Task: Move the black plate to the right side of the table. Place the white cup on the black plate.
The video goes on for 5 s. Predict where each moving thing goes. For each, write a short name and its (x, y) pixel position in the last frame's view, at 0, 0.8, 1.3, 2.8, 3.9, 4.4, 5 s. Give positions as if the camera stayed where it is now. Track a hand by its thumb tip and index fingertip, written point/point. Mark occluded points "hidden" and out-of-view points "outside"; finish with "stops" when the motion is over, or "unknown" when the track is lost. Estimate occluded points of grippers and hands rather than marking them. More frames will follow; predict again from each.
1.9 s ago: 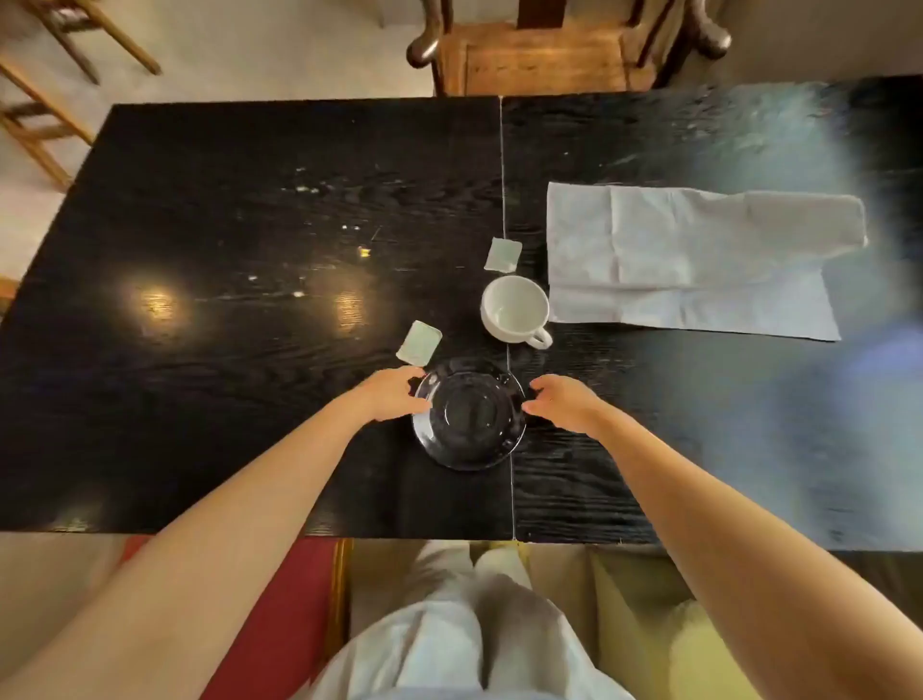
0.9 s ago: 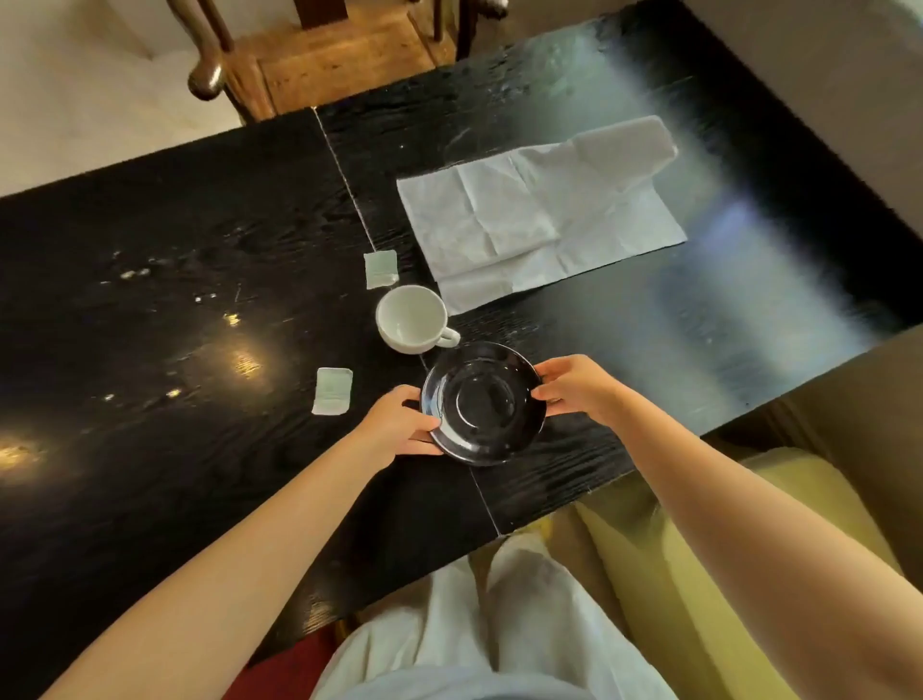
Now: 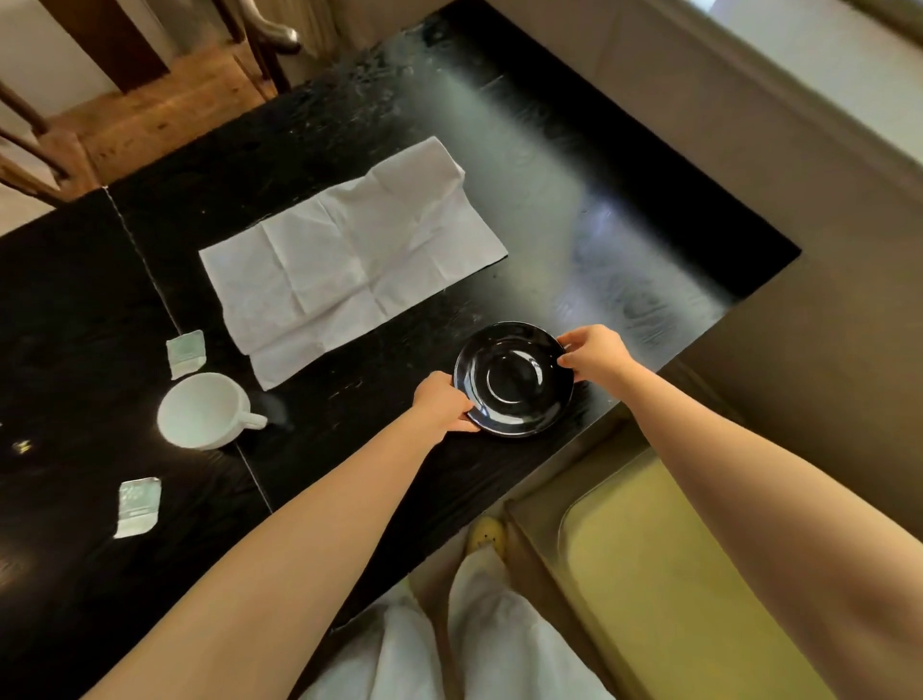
black plate: (513, 380) (548, 350) (559, 344) stops
white cup: (203, 411) (203, 411) (203, 411) (203, 411) (320, 336) (524, 284) (555, 332)
left hand: (470, 406)/(469, 387) (512, 382)/(501, 363) (500, 355)/(478, 347) (161, 471)/(147, 411) (322, 376)/(284, 316) (526, 329)/(492, 265) (566, 373)/(523, 324)
right hand: (567, 365)/(553, 351) (600, 330)/(585, 320) (601, 318)/(604, 317) (253, 429)/(252, 386) (365, 347)/(358, 347) (573, 288)/(568, 274) (598, 318)/(589, 312)

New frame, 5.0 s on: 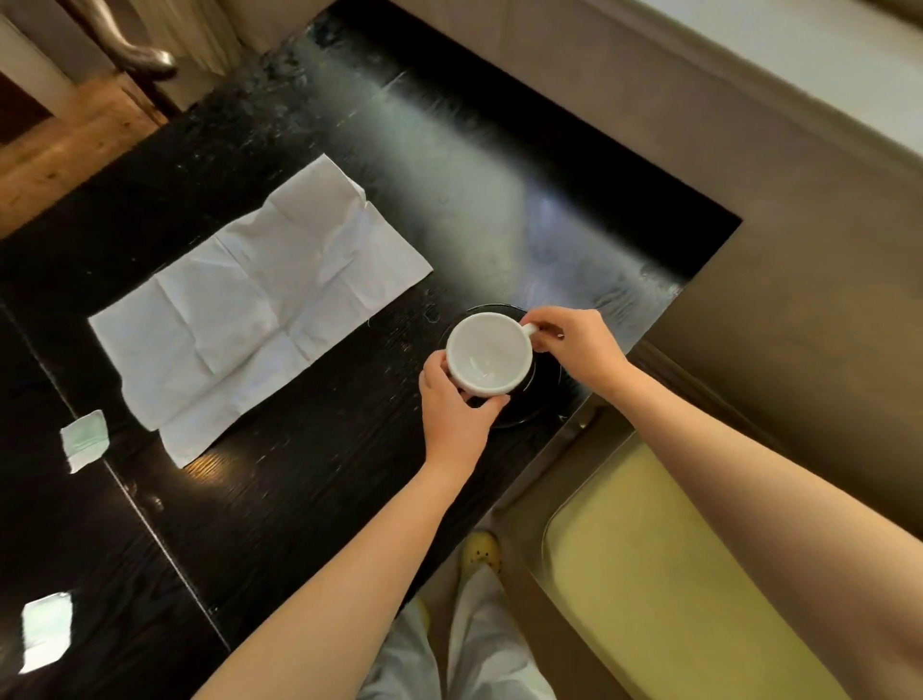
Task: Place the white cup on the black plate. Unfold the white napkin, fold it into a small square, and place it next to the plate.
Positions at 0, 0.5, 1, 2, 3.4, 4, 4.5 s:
white cloth napkin: (261, 306) (261, 306) (261, 306) (266, 307) (256, 327) (182, 273) (21, 0)
left hand: (507, 398)/(453, 350) (514, 396)/(458, 352) (453, 390)/(414, 345) (112, 348)/(105, 348) (67, 319)/(88, 319) outside outside
right hand: (532, 331)/(523, 324) (535, 326)/(524, 322) (558, 325)/(529, 310) (319, 175)/(349, 152) (284, 249)/(306, 256) (220, 68)/(218, 77) outside

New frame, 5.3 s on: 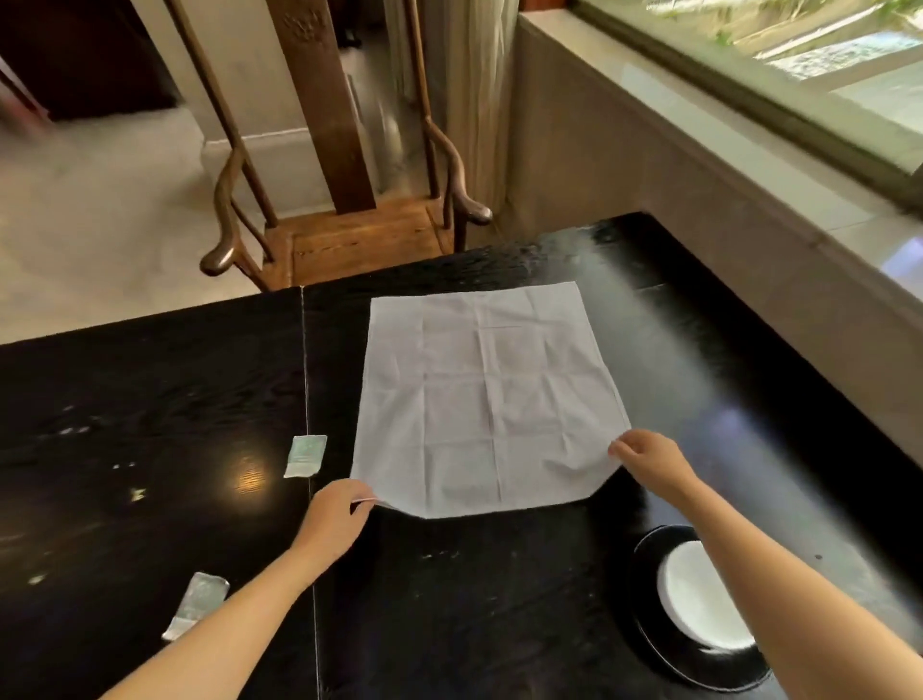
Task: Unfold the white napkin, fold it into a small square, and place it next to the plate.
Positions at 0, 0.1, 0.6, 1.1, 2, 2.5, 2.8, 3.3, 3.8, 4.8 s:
white cloth napkin: (486, 395) (486, 398) (492, 404) (492, 404) (492, 404) (492, 404) (489, 398) (494, 400) (499, 439) (504, 450)
left hand: (373, 498)/(381, 493) (374, 510)/(381, 503) (412, 430)/(405, 405) (422, 449)/(392, 418) (414, 359)/(396, 336) (401, 319)/(389, 300) (382, 321)/(384, 301) (381, 316)/(384, 320) (385, 409)/(389, 407) (366, 555)/(382, 529)
right hand: (616, 447)/(614, 462) (624, 455)/(627, 469) (462, 437)/(462, 410) (535, 415)/(545, 384) (501, 338)/(508, 318) (502, 311)/(506, 290) (536, 291)/(534, 278) (565, 296)/(564, 290) (614, 378)/(614, 381) (652, 474)/(652, 481)

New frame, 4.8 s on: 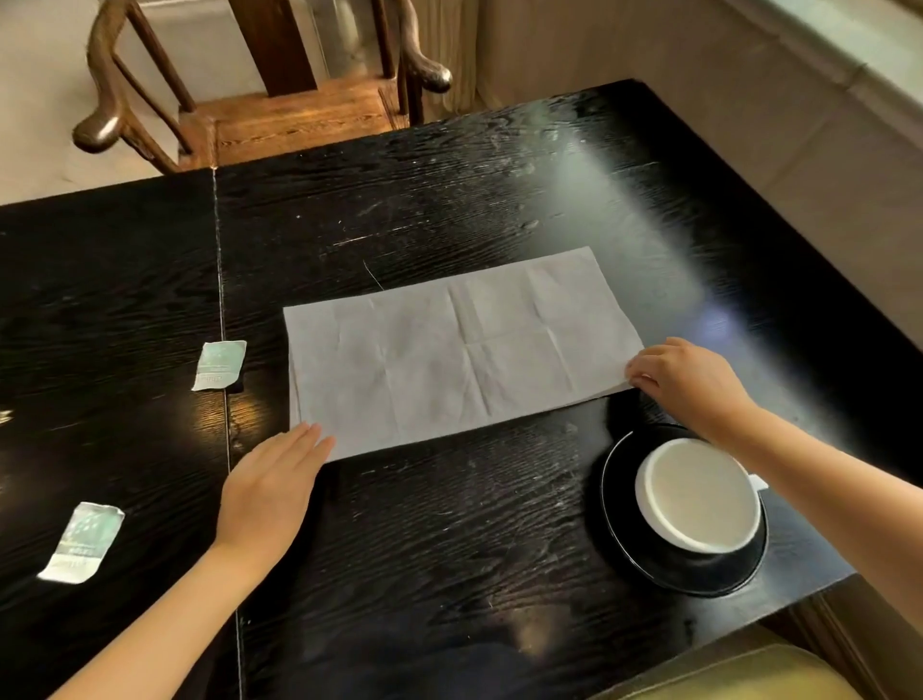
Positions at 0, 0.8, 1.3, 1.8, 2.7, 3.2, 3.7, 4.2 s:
white cloth napkin: (464, 354) (458, 355) (458, 355) (458, 355) (459, 355) (453, 349) (460, 375) (459, 374)
left hand: (298, 473)/(316, 443) (406, 344)/(391, 306) (369, 316)/(339, 282) (493, 304)/(477, 283) (328, 297)/(327, 273) (283, 301)/(289, 303) (294, 462)/(305, 434) (300, 478)/(309, 448)
right hand: (634, 371)/(633, 380) (452, 331)/(457, 303) (471, 294)/(482, 259) (532, 273)/(550, 242) (569, 254)/(565, 236) (602, 239)/(593, 242) (633, 345)/(634, 350) (639, 358)/(637, 360)

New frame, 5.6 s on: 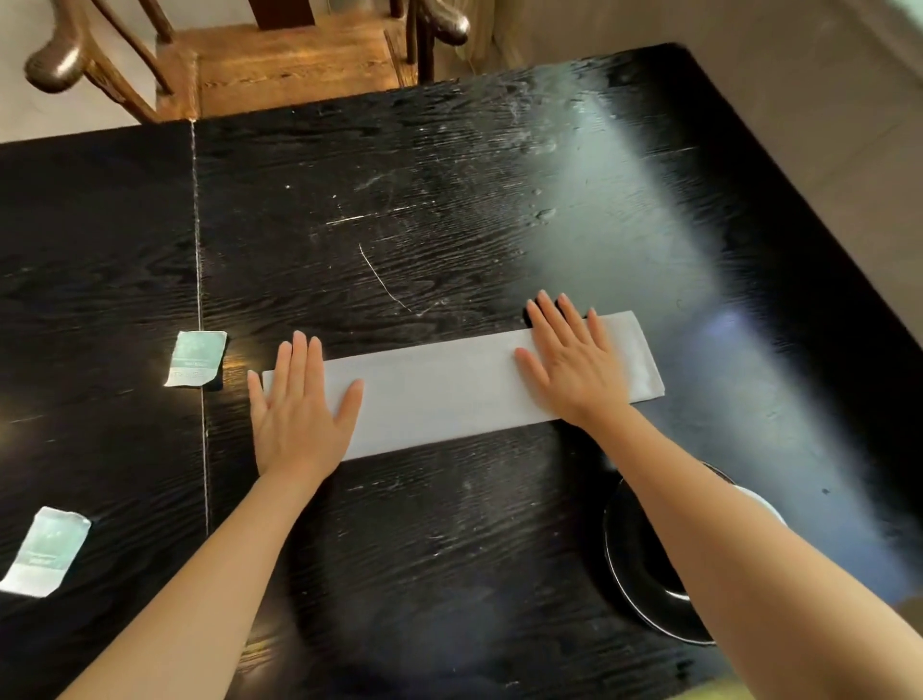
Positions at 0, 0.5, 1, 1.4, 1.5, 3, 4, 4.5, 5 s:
white cloth napkin: (461, 387) (461, 387) (461, 387) (464, 381) (461, 380) (461, 385) (465, 385) (462, 386) (432, 378)
left hand: (354, 379)/(306, 338) (356, 381)/(308, 337) (355, 382)/(308, 339) (349, 379)/(310, 336) (333, 381)/(309, 337) (443, 373)/(419, 348) (442, 392)/(429, 343) (477, 419)/(471, 365) (383, 399)/(341, 356)
right hand: (522, 346)/(533, 299) (523, 344)/(534, 299) (593, 335)/(590, 289) (599, 331)/(642, 316) (603, 335)/(648, 320) (475, 366)/(492, 361) (470, 377)/(472, 331) (537, 383)/(559, 375) (472, 375)/(474, 340)

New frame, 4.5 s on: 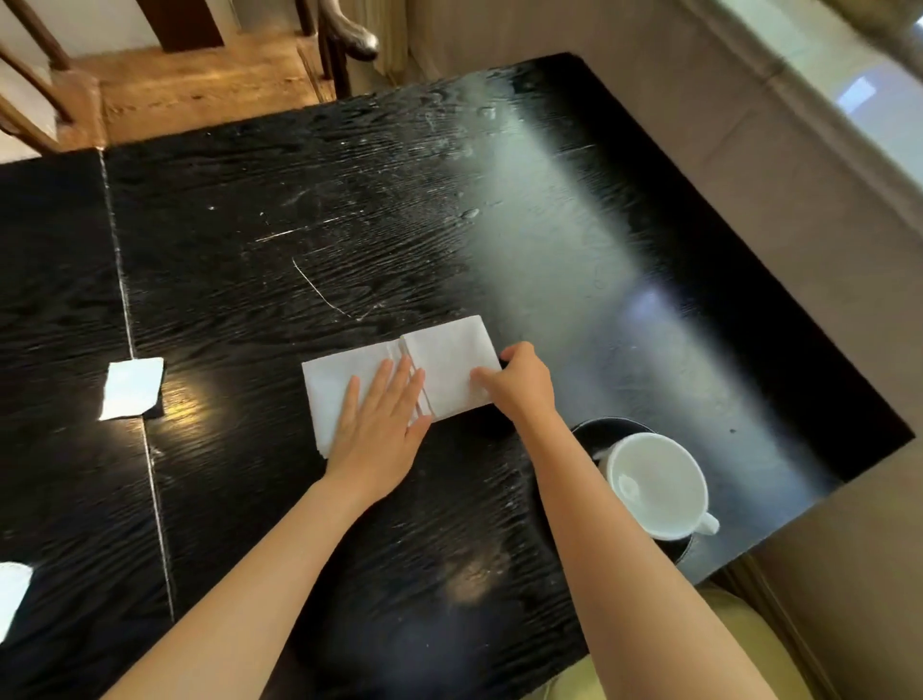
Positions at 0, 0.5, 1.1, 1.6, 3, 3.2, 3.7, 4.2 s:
white cloth napkin: (410, 382) (380, 378) (369, 390) (381, 373) (394, 505) (441, 476) (700, 414) (782, 413)
left hand: (425, 409)/(415, 361) (333, 403)/(286, 368) (316, 387)/(313, 367) (331, 370)/(327, 348) (335, 475)/(351, 490) (387, 436)/(398, 455) (763, 340)/(707, 384) (805, 365)/(801, 389)
right hand: (477, 370)/(498, 360) (412, 367)/(411, 334) (353, 436)/(338, 401) (417, 373)/(432, 346) (446, 478)/(430, 492) (508, 453)/(487, 468) (811, 361)/(762, 398) (845, 432)/(838, 430)

